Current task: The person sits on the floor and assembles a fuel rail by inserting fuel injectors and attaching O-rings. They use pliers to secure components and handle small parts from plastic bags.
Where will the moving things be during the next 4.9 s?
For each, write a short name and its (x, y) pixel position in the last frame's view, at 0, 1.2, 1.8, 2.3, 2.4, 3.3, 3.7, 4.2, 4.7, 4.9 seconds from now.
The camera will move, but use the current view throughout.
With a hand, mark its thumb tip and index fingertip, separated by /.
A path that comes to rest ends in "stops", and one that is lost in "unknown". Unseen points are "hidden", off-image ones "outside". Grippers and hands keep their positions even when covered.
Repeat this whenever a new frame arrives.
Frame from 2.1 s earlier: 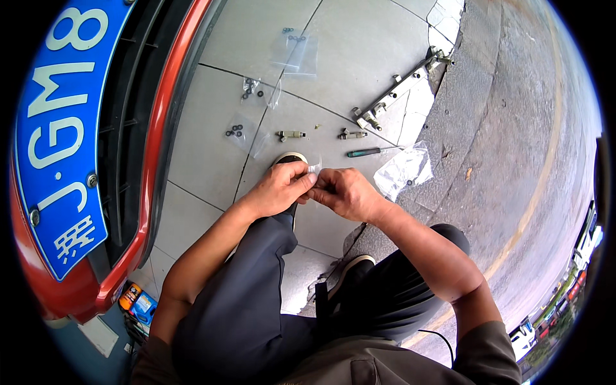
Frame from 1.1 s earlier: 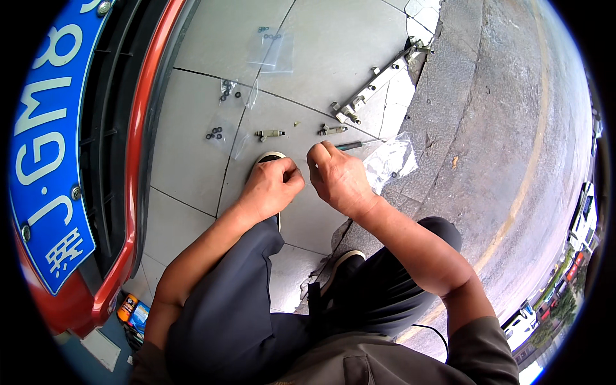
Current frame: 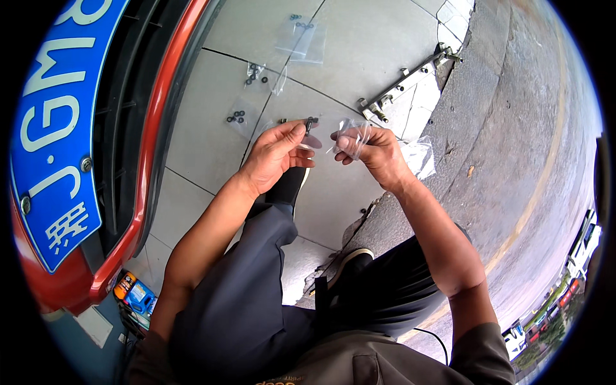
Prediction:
small clear zip bag of O-rings: (332, 135) (328, 99) (330, 94) stops
black rubber O-ring: hidden (374, 117) (383, 132) (376, 133) (374, 131) (363, 129) (363, 135) (360, 137) stops
fuel injector: (296, 123) (296, 123) (300, 123) (302, 122) (303, 122) (337, 132) stops
left hand: (297, 126)/(313, 128) (311, 91)/(314, 94) (351, 128)/(357, 110) (299, 136)/(302, 122) (297, 134)/(298, 120) (336, 141)/(336, 125) stops
right hand: (340, 140)/(332, 138) (380, 120)/(368, 114) (382, 141)/(375, 128) (373, 140)/(371, 129) (370, 139)/(367, 130) (358, 141)/(356, 128) (352, 149)/(355, 134) (350, 152)/(352, 137) stops

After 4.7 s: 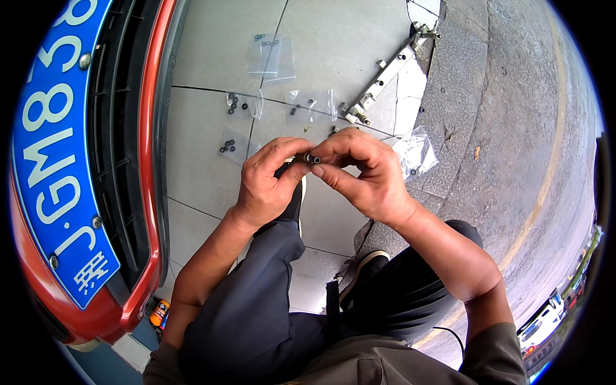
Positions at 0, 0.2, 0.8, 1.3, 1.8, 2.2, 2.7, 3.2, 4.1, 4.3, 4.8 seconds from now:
black rubber O-ring: (317, 160) (314, 162) (324, 151) (324, 151) (333, 151) (322, 145) (309, 138) (309, 138) hidden hidden hidden
fuel injector: (304, 158) (302, 159) (302, 165) (302, 165) (289, 148) (272, 148) (198, 211) (416, 294) hidden hidden hidden
left hand: (310, 163)/(308, 145) (310, 163)/(308, 145) (311, 167)/(308, 148) (311, 167)/(308, 147) (297, 149)/(293, 139) (277, 149)/(279, 144) (210, 219)/(225, 200) (421, 291)/(420, 267) unknown
right hand: (319, 170)/(318, 155) (317, 172)/(316, 157) (332, 157)/(321, 145) (331, 157)/(322, 146) (337, 158)/(335, 150) (320, 158)/(319, 150) (361, 179)/(362, 171) (415, 273)/(408, 260) (524, 343)/(519, 335) (517, 338)/(515, 326) unknown

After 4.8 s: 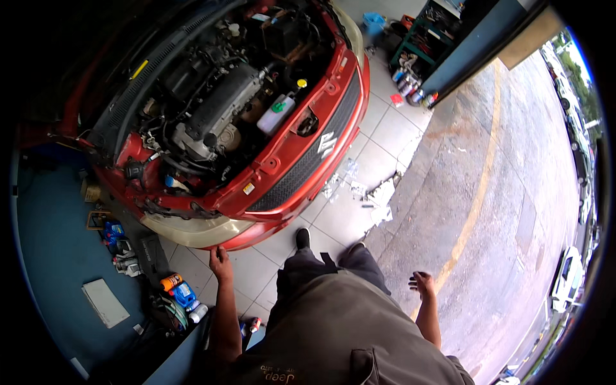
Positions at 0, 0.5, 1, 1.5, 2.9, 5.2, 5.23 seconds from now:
left hand: (220, 247)/(220, 247) (239, 275)/(237, 274) (270, 237)/(269, 237) (311, 160)/(308, 162) (434, 129)/(432, 131) (439, 157)/(434, 154) (437, 160)/(432, 157)
right hand: (415, 272)/(414, 272) (432, 273)/(430, 274) (451, 210)/(448, 212) (460, 214)/(459, 218) outside (351, 312)/(353, 304) (351, 314)/(352, 306)

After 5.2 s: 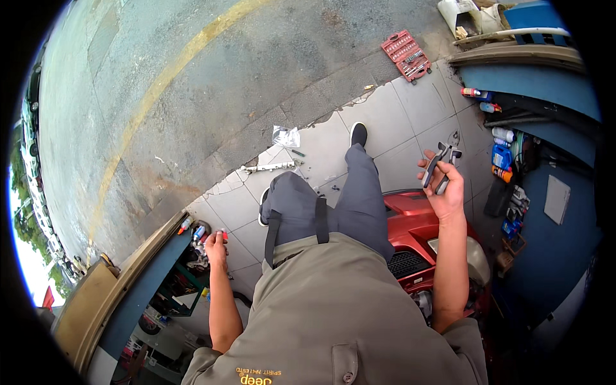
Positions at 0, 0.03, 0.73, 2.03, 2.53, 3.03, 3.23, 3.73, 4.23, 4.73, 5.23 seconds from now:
fuel injector: hidden hidden hidden (297, 152) (276, 152) stops
pliers with gray and black handles: (441, 164) (443, 162) (367, 88) (302, 134) (285, 135) stops
left hand: (218, 234)/(222, 236) (223, 235)/(227, 236) (270, 194)/(274, 192) (297, 150)/(295, 148) (275, 149)/(272, 149) (281, 147)/(276, 149) stops
right hand: (442, 168)/(426, 159) (442, 161)/(427, 154) (372, 103)/(365, 101) (312, 128)/(308, 128) (298, 133)/(290, 133) (301, 135)/(295, 134) (300, 134)/(292, 132) (301, 134)/(294, 133) (303, 136)/(299, 136) (302, 135)/(294, 135) (302, 134)/(292, 134)

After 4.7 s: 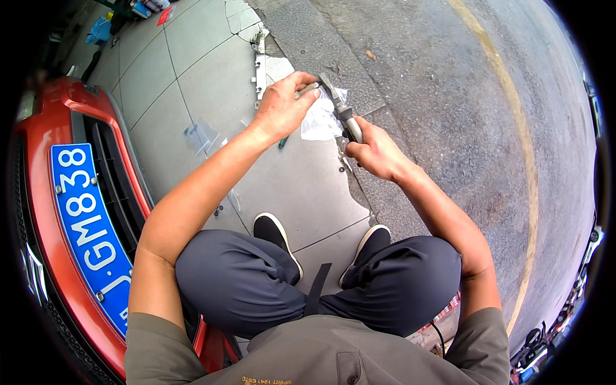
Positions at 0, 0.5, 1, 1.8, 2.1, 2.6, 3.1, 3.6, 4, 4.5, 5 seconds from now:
fuel injector: (307, 90) (308, 91) (309, 91) (317, 101) (319, 104) (330, 116) hidden hidden hidden hidden (280, 104)
pliers with gray and black handles: (344, 112) (342, 113) (342, 113) (347, 130) (347, 131) (349, 126) (355, 134) (358, 135) (358, 138) (362, 140) (406, 147)
left hand: (317, 93)/(311, 81) (317, 93)/(310, 84) (318, 93)/(311, 85) (336, 103)/(333, 111) (339, 104)/(339, 109) (348, 118)/(341, 114) (348, 126)/(335, 132) (354, 127)/(338, 130) (352, 131)/(336, 134) (353, 133)/(344, 138) (304, 105)/(291, 105)
right hand: (349, 147)/(347, 127) (351, 147)/(348, 122) (350, 146)/(348, 127) (352, 153)/(354, 130) (343, 151)/(348, 121) (348, 137)/(346, 132) (355, 148)/(355, 148) (357, 150)/(358, 151) (356, 151)/(357, 151) (359, 149)/(361, 149) (397, 139)/(395, 141)

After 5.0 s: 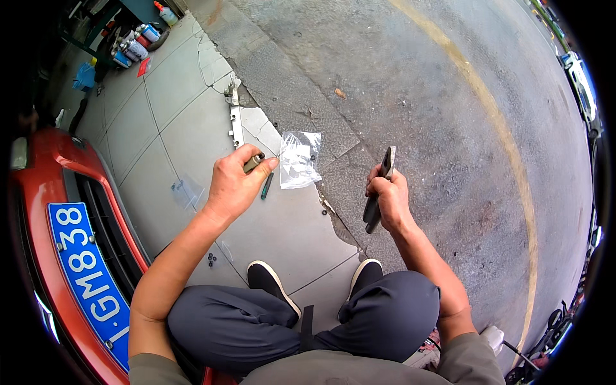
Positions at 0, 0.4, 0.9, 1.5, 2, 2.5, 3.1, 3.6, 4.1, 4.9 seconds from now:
fuel injector: (253, 163) (285, 172) (292, 179) (292, 178) (297, 165) (292, 169) (296, 172) (297, 171) (306, 207) (296, 199)
pliers with gray and black handles: (381, 186) (361, 176) (357, 183) (346, 188) (341, 184) (328, 191) (330, 190) (329, 187) (339, 202) (330, 202)
left hand: (276, 161)/(264, 162) (294, 176)/(297, 169) (306, 178)/(310, 174) (291, 160)/(312, 170) (301, 168)/(311, 160) (302, 173)/(298, 156) (306, 175)/(298, 159) (305, 174)/(301, 168) (306, 212)/(308, 185) (326, 230)/(299, 189)
right hand: (371, 179)/(370, 182) (355, 168)/(340, 158) (339, 191)/(335, 191) (334, 199)/(324, 189) (332, 208)/(322, 200) (332, 223)/(322, 205) (332, 215)/(329, 195) (340, 205)/(339, 185) (353, 201)/(349, 170) (351, 210)/(346, 182)

